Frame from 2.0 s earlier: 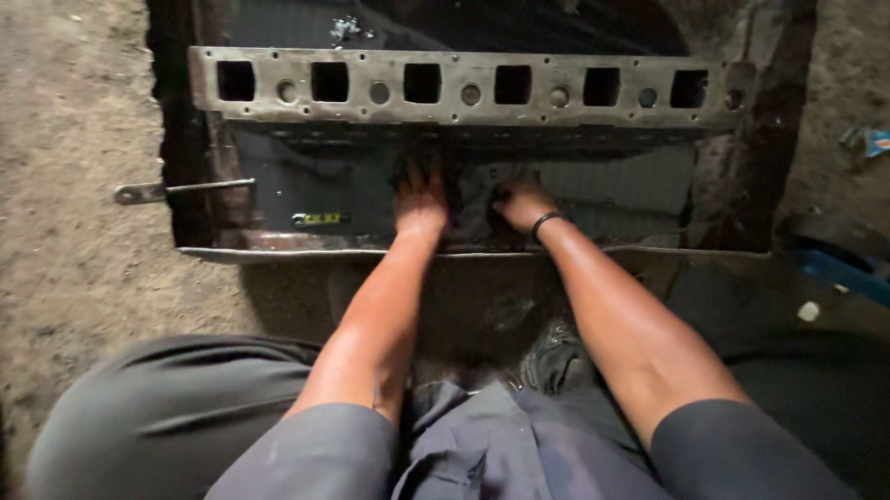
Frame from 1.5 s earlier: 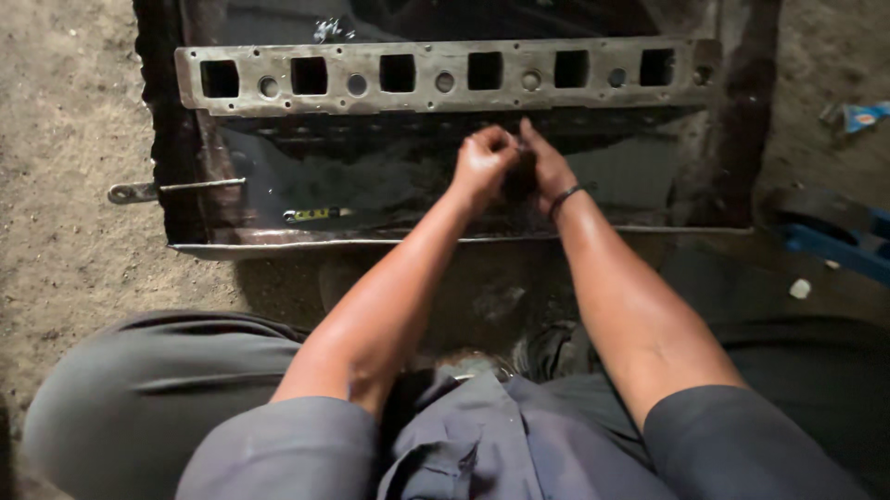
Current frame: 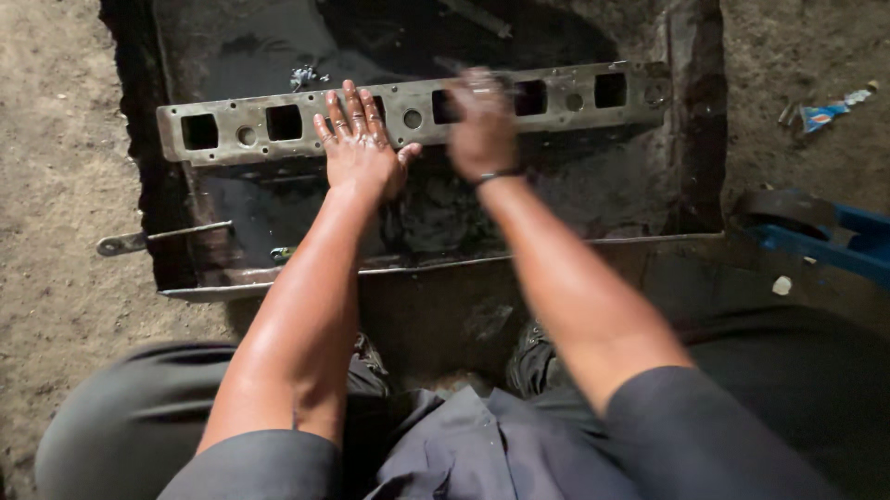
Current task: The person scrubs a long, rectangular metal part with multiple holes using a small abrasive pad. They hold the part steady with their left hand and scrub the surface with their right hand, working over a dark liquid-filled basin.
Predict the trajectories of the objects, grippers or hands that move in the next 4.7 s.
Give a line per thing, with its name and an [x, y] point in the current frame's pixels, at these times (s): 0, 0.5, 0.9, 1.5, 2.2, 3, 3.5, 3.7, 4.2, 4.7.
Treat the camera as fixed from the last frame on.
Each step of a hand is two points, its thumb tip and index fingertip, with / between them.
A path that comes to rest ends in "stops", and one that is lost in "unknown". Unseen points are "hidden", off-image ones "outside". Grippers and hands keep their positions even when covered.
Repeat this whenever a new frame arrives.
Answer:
dark scrubbing rag: [473, 86] [568, 73] [438, 80] [508, 77] [474, 105] [510, 85] [640, 83] [619, 89] [655, 78] [579, 112]
left hand: [417, 150]/[361, 94] [410, 176]/[361, 92] [403, 173]/[356, 92] [397, 175]/[353, 97] [384, 165]/[348, 92] [395, 172]/[352, 89] [398, 177]/[353, 91] stops
right hand: [468, 121]/[453, 89] [578, 77]/[566, 53] [443, 110]/[419, 86] [514, 109]/[502, 86] [476, 130]/[466, 113] [482, 108]/[463, 91] [668, 90]/[670, 57] [613, 119]/[610, 82] [677, 55]/[708, 47] [574, 116]/[609, 87]

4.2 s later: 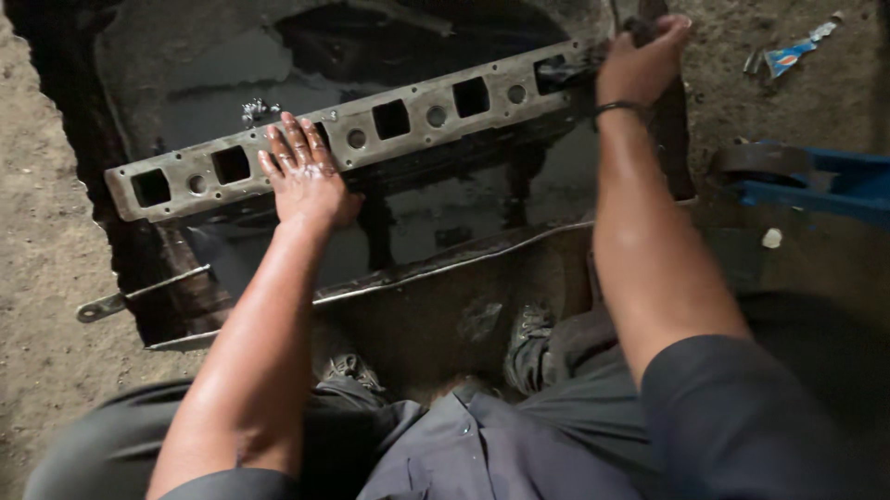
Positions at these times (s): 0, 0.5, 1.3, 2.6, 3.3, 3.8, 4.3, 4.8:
dark scrubbing rag: [601, 53] [528, 101] [550, 91] [562, 54] [562, 53] [585, 65] [588, 58] [609, 53]
right hand: [618, 26]/[648, 13] [524, 106]/[552, 71] [535, 104]/[563, 76] [584, 42]/[615, 11] [572, 44]/[605, 25] [592, 76]/[629, 63] [607, 61]/[625, 52] [606, 51]/[643, 35]

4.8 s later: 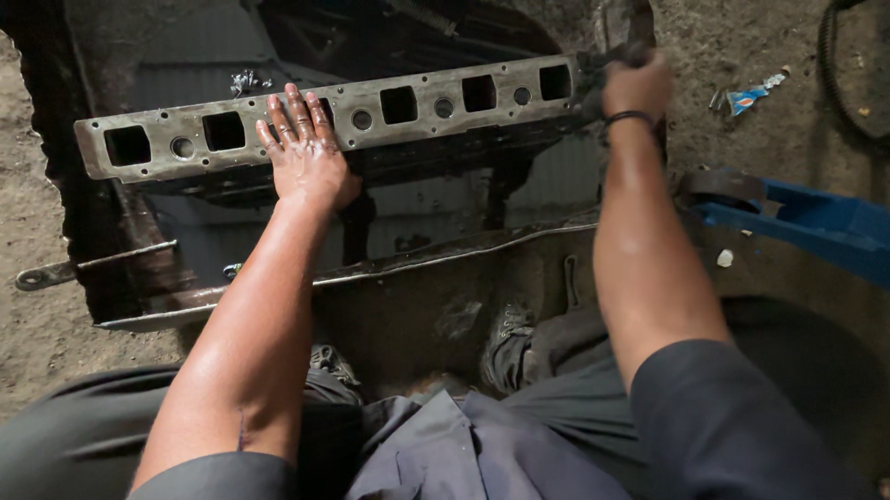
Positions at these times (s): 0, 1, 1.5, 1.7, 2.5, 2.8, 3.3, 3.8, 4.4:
dark scrubbing rag: [612, 67] [360, 146] [451, 198] [450, 191] [456, 202] [438, 219] [427, 219] [349, 110] [341, 90]
left hand: [351, 175]/[304, 92] [342, 154]/[300, 92] [324, 150]/[296, 90] [329, 156]/[297, 92] [324, 148]/[297, 85] [324, 152]/[298, 93] [323, 151]/[299, 96] [322, 145]/[302, 97] [320, 144]/[303, 97]
right hand: [609, 64]/[644, 53] [367, 159]/[373, 141] [456, 210]/[458, 203] [453, 213]/[453, 203] [461, 209]/[466, 206] [449, 217]/[451, 216] [439, 216]/[442, 213] [371, 144]/[371, 91] [372, 96]/[361, 70]

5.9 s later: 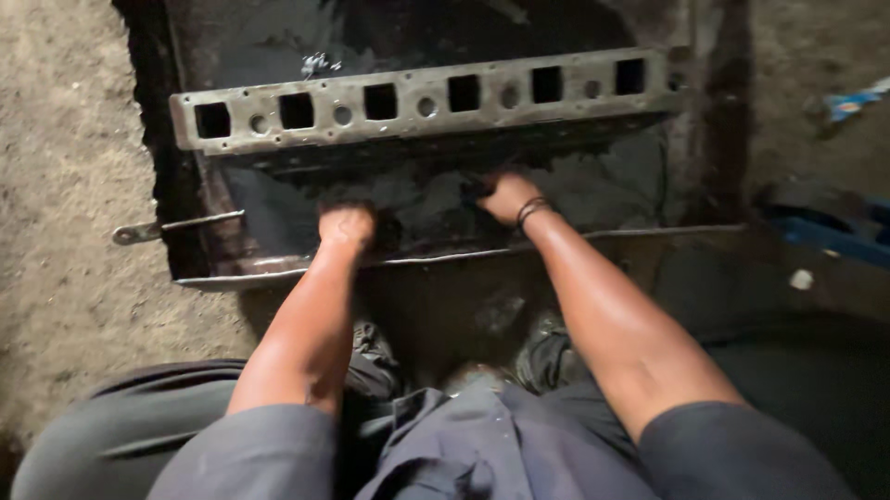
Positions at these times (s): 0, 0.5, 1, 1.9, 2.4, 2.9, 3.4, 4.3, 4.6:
yellow utility knife: hidden [512, 111] [518, 101] [537, 73] [530, 76] [532, 75] [544, 68] [554, 66] [566, 64]
left hand: [364, 220]/[364, 219] [514, 147]/[506, 139] [515, 136]/[505, 133] [476, 127]/[438, 57] unknown
right hand: [480, 203]/[487, 193] [507, 104]/[512, 102] [507, 103]/[514, 105] [540, 87]/[535, 67] [538, 92]/[535, 71] [542, 91]/[539, 71] [553, 80]/[550, 63] [560, 77]/[557, 69] [564, 68]/[566, 72]

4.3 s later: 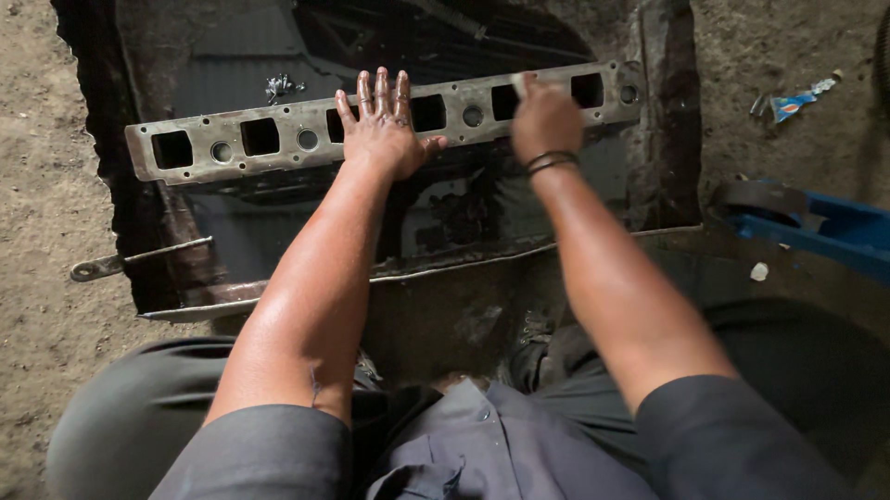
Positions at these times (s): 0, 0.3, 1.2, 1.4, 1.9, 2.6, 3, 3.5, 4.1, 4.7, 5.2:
yellow utility knife: [521, 89] [531, 86] [547, 81] [551, 83] [561, 80] [607, 80] [610, 83] [617, 81] [613, 94] [618, 102] [626, 91]
right hand: [528, 89]/[524, 80] [532, 80]/[534, 83] [552, 76]/[552, 82] [558, 85]/[558, 75] [566, 78]/[564, 75] [615, 80]/[617, 73] [620, 84]/[619, 69] [619, 79]/[618, 77] [626, 86]/[622, 91] [623, 104]/[626, 89] [626, 95]/[629, 83]

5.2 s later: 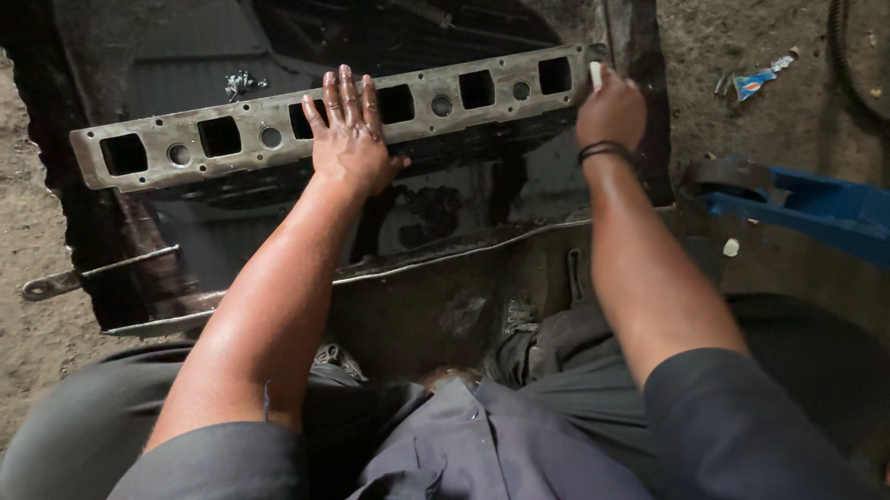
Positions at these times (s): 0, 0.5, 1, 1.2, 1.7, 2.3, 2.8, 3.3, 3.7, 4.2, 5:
yellow utility knife: [597, 78] [599, 73] [584, 70] [596, 65] [576, 62] [574, 65] [584, 75] [582, 75] [611, 70] [598, 67] [548, 99]
right hand: [597, 81]/[600, 70] [603, 79]/[605, 64] [593, 75]/[594, 59] [598, 68]/[596, 60] [585, 64]/[585, 48] [583, 68]/[583, 54] [594, 71]/[591, 66] [593, 72]/[594, 72] [618, 67]/[617, 58] [610, 70]/[611, 53] [550, 111]/[556, 85]

